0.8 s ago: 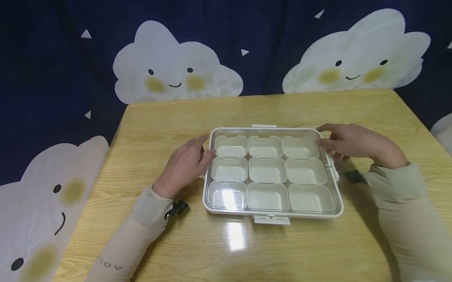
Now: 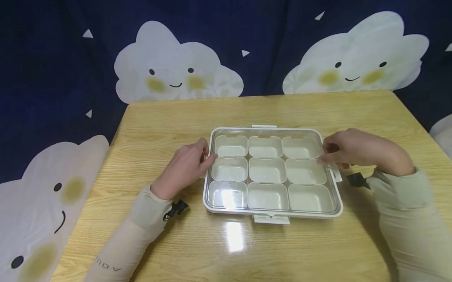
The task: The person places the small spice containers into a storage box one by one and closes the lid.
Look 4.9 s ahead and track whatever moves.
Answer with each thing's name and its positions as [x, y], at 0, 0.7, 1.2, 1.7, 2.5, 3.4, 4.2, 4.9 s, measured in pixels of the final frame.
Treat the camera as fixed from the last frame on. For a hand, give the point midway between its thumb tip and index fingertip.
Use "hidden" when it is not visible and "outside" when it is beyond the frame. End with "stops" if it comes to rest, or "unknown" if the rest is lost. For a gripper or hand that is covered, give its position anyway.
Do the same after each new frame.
white storage box with clear latching lid: [270, 170] [270, 170] [270, 171] [270, 170] [270, 170] [262, 165] stops
left hand: [213, 156] [213, 155] [215, 147] [215, 146] [216, 149] [208, 146] [241, 171] [270, 199]
right hand: [326, 162] [329, 166] [328, 165] [326, 164] [325, 164] [313, 156] [306, 126] [258, 116]

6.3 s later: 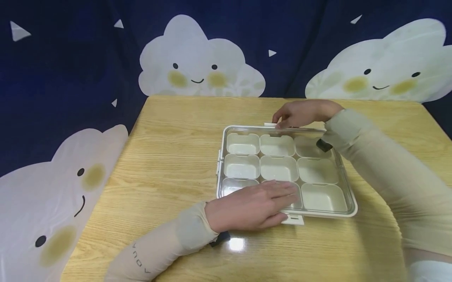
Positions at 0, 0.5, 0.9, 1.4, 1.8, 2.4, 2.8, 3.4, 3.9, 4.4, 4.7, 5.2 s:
right hand: [278, 130] [278, 129] [280, 127] [275, 126] [275, 125] [273, 127] [271, 133] [272, 134] [272, 133] [294, 120] [316, 106] [349, 97]

